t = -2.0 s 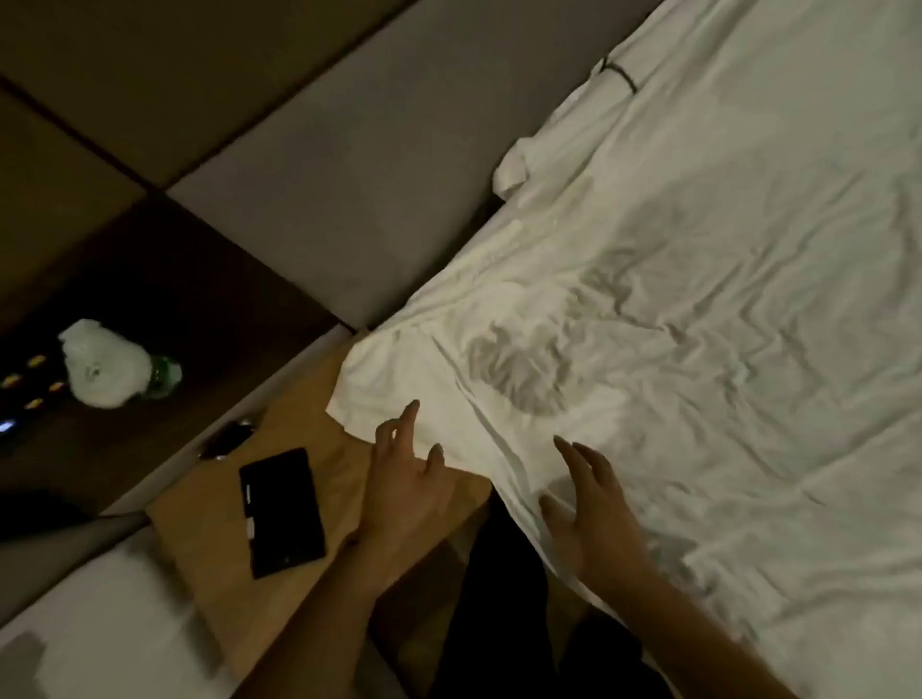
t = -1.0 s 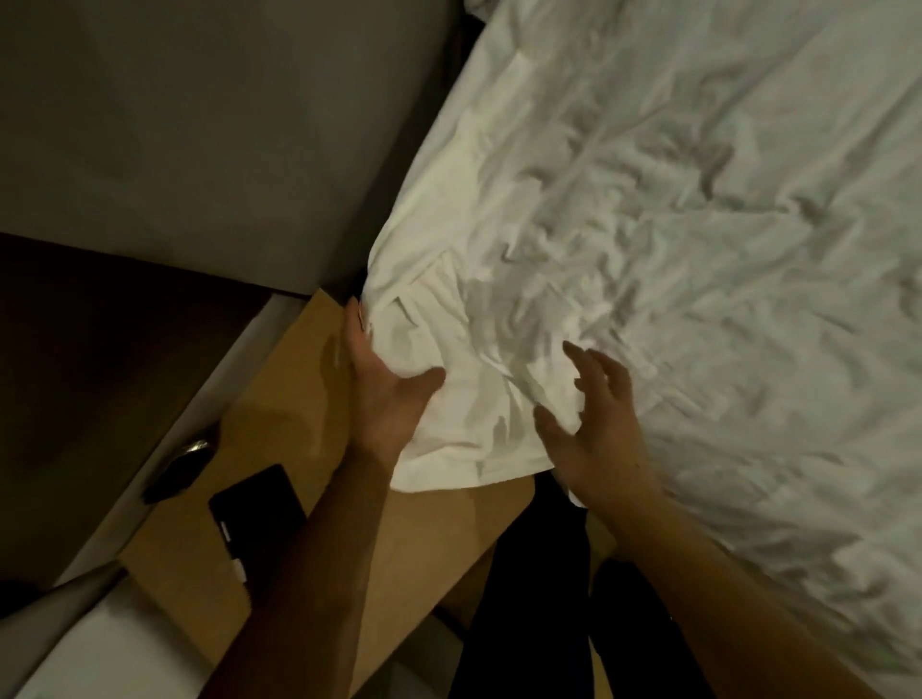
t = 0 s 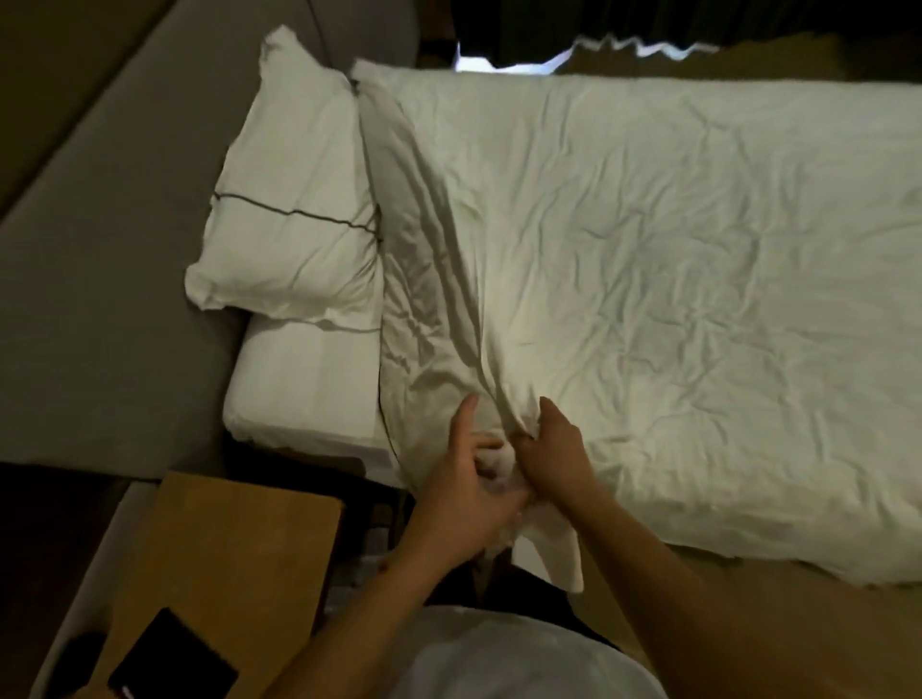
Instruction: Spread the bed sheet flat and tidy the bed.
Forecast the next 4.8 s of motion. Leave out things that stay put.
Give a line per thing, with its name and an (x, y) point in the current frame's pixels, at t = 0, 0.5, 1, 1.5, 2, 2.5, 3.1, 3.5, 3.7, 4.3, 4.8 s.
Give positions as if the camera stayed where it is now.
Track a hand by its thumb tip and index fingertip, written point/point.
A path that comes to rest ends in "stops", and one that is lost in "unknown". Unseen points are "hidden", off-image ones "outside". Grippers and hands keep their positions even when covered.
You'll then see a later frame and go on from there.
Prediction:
white duvet with black stripe: (677, 295) (697, 280) (662, 250) (736, 235) outside outside outside (697, 299) stops
left hand: (542, 486)/(475, 386) (552, 321)/(477, 287) (559, 289)/(577, 235) (700, 318)/(736, 254) outside outside (856, 579)/(844, 521) (765, 587)/(753, 527) (838, 581)/(836, 524) outside outside
right hand: (515, 432)/(522, 417) (553, 416)/(564, 407) (564, 423)/(593, 411) (661, 436)/(665, 432) outside outside outside outside outside outside outside

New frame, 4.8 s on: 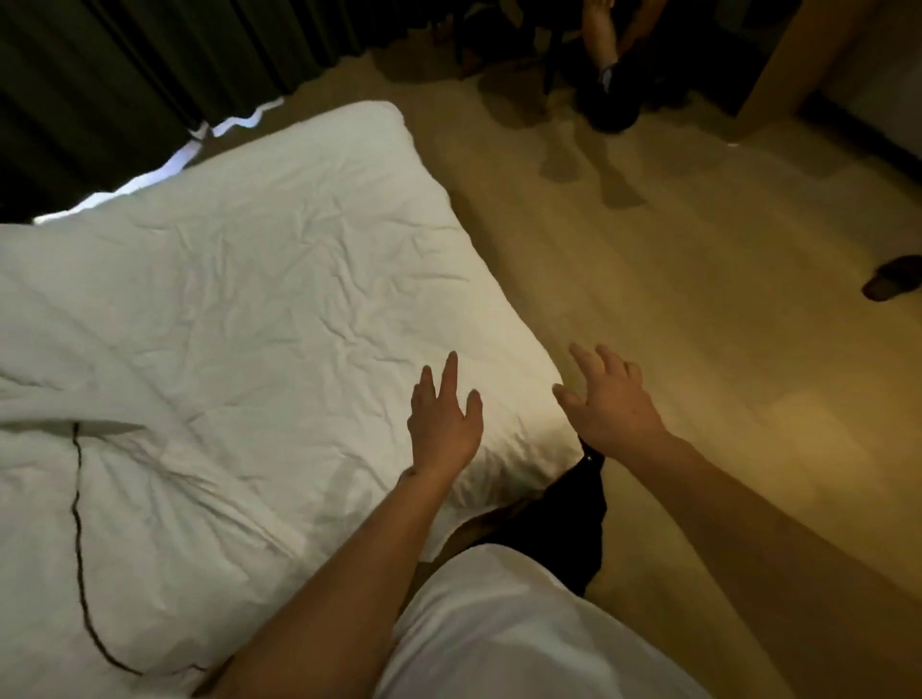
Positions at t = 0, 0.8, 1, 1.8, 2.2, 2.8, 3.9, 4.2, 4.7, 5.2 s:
left hand: (474, 390)/(451, 353) (493, 134)/(452, 127) (498, 85)/(460, 78) outside outside outside outside outside outside outside
right hand: (558, 383)/(575, 342) (547, 115)/(538, 104) (530, 40)/(513, 26) outside outside outside outside outside outside outside

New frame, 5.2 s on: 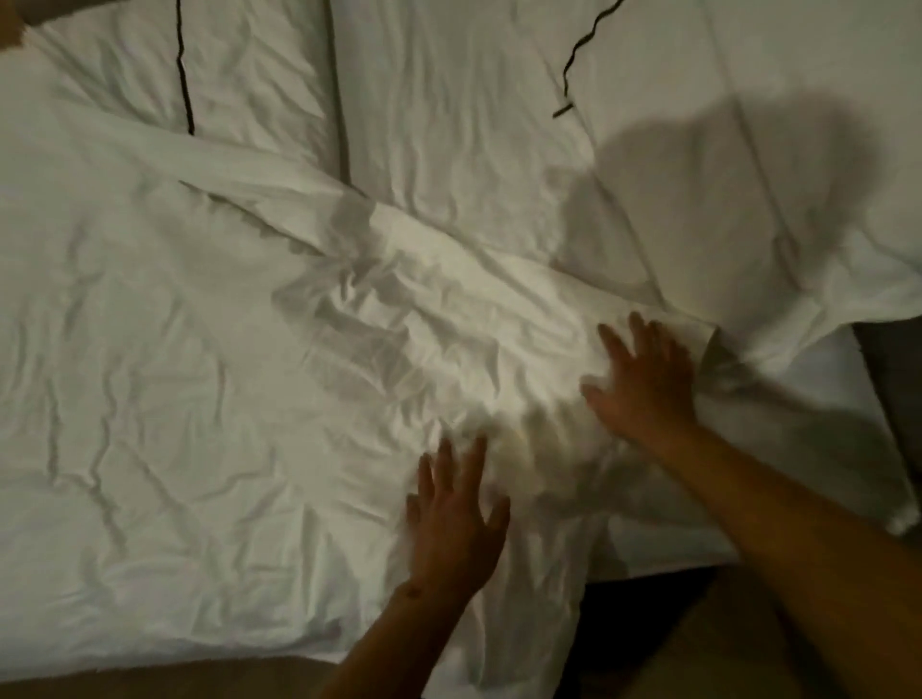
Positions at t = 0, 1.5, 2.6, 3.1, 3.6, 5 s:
white duvet with black stripe: (230, 360) outside (21, 439) (38, 405) stops
left hand: (507, 491)/(475, 430) outside outside outside outside outside
right hand: (584, 382)/(606, 324) outside outside outside outside outside

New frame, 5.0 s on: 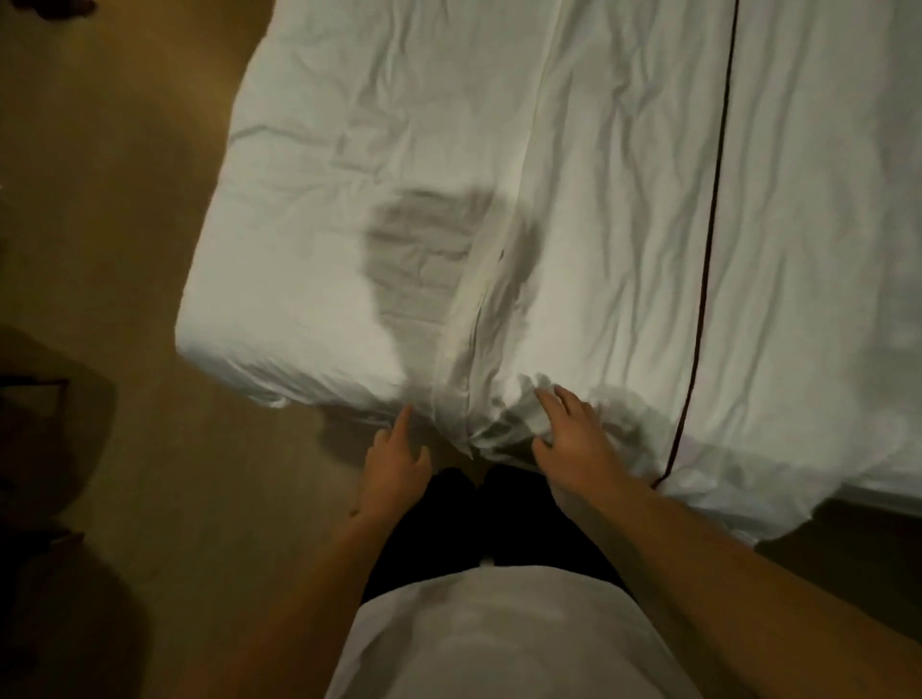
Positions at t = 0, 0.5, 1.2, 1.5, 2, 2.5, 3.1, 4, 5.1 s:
white duvet with black stripe: (526, 187) (526, 187) (475, 284) (467, 287) (451, 291) (447, 303) (478, 250) (474, 197) (510, 125)
left hand: (426, 449)/(407, 405) (472, 377)/(452, 350) (428, 353)/(430, 356) (411, 339)/(404, 347) (384, 414)/(396, 408) (366, 383)/(374, 406) (452, 274)/(445, 254) (392, 197)/(389, 217) (512, 70)/(496, 70)
right hand: (538, 436)/(541, 389) (508, 379)/(514, 337) (502, 381)/(505, 340) (500, 381)/(503, 340) (489, 384)/(488, 344) (486, 382)/(487, 343) (487, 373)/(487, 336) (475, 319)/(486, 285) (534, 110)/(538, 82)

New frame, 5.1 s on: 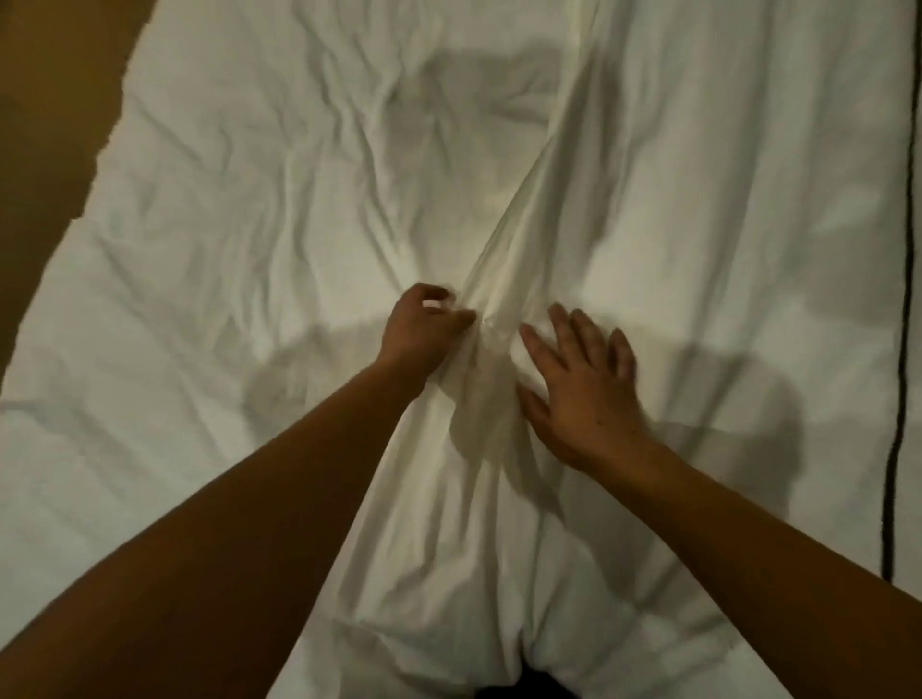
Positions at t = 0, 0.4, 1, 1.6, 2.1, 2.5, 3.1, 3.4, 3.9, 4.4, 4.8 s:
white duvet with black stripe: (490, 317) (487, 313) (478, 280) (464, 298) (471, 292) (495, 280) (486, 284) (481, 283) (473, 288) (511, 296) (521, 335)
left hand: (477, 308)/(452, 295) (381, 251)/(377, 255) (415, 184)/(413, 193) (428, 196)/(426, 201) (459, 86)/(457, 77) outside outside outside outside (525, 42)/(527, 4) (429, 250)/(432, 208)
right hand: (520, 382)/(528, 323) (561, 334)/(575, 273) (587, 119)/(615, 64) (576, 100)/(591, 54) (582, 106)/(600, 67) (582, 106)/(600, 61) (581, 108)/(596, 59) (583, 106)/(597, 55) (586, 110)/(602, 63) (583, 110)/(596, 66) (481, 313)/(509, 286)

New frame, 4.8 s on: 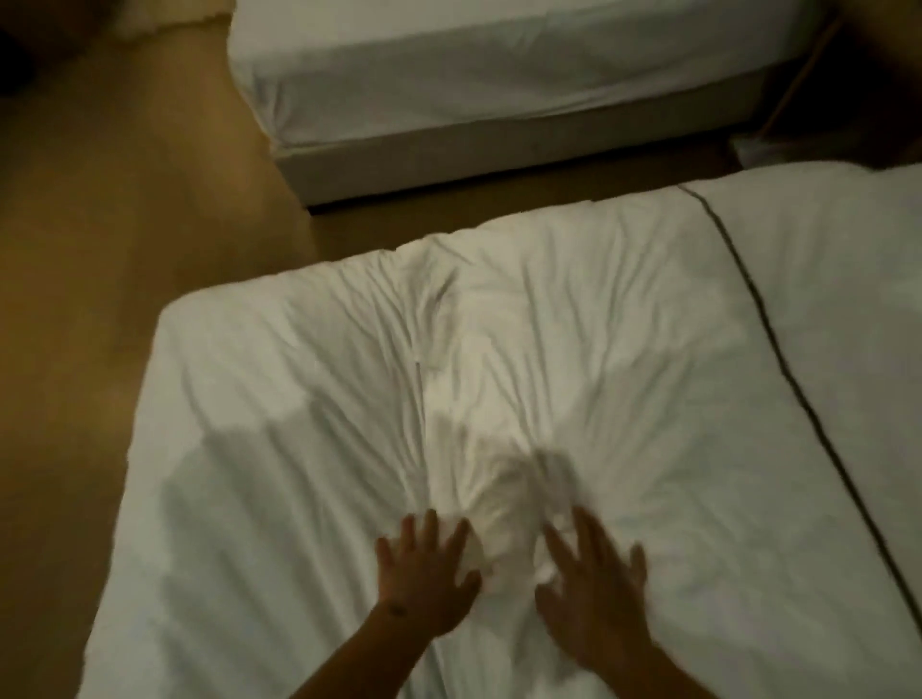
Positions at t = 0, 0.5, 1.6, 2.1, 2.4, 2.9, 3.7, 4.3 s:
white duvet with black stripe: (504, 497) (504, 497) (504, 497) (504, 497) outside outside outside outside
left hand: (480, 565)/(461, 509) outside unknown
right hand: (548, 611)/(551, 554) outside unknown

